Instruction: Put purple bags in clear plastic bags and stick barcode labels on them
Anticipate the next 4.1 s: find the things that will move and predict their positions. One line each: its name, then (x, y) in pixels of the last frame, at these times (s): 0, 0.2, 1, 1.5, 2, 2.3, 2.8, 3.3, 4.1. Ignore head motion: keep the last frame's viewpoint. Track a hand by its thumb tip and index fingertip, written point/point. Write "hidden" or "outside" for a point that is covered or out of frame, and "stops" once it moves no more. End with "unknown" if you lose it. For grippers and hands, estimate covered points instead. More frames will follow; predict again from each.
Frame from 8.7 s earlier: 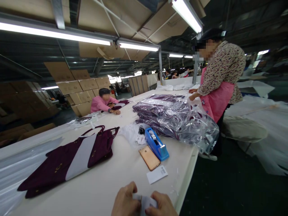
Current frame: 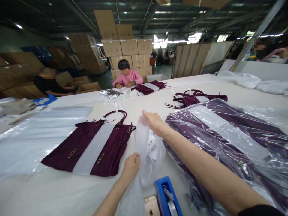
translucent plastic bag with printed text: (151, 150) (147, 154) (142, 159) (132, 163) outside outside outside outside hidden
large whitish plastic bag: (131, 201) (109, 205) outside hidden hidden hidden hidden hidden hidden
left hand: (137, 156)/(141, 163) (125, 159)/(127, 166) unknown
right hand: (141, 112)/(142, 119) (134, 133)/(145, 135) (143, 137)/(138, 138) (129, 131)/(133, 134) (33, 187)/(53, 185) outside (121, 190)/(124, 181) (124, 181)/(125, 191) unknown

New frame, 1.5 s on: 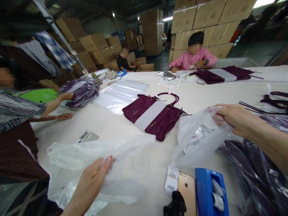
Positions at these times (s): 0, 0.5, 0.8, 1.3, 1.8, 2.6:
translucent plastic bag with printed text: (199, 138) (152, 149) (142, 151) (148, 160) (146, 160) (76, 152)
large whitish plastic bag: (101, 171) (75, 162) stops
left hand: (114, 157)/(113, 166) (119, 144)/(128, 146) (112, 138)/(121, 136) (112, 145)/(113, 141) (119, 144)/(122, 140) (23, 146)/(39, 136)
right hand: (204, 110)/(211, 114) (153, 113)/(157, 118) (122, 121)/(121, 128) (169, 152)/(169, 149) (171, 149)/(169, 155) (35, 123)/(45, 131)

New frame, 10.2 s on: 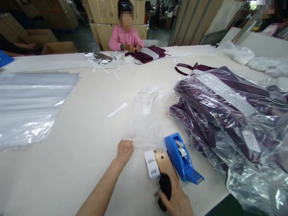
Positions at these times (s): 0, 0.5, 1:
small black key pouch: (165, 191) (150, 148) hidden
translucent plastic bag with printed text: (145, 119) (148, 117) (150, 114)
left hand: (129, 142)/(133, 144) (128, 143)/(140, 134) (136, 137)/(146, 132)
right hand: (165, 191)/(167, 174) (148, 142)/(146, 137) (154, 128)/(153, 124)

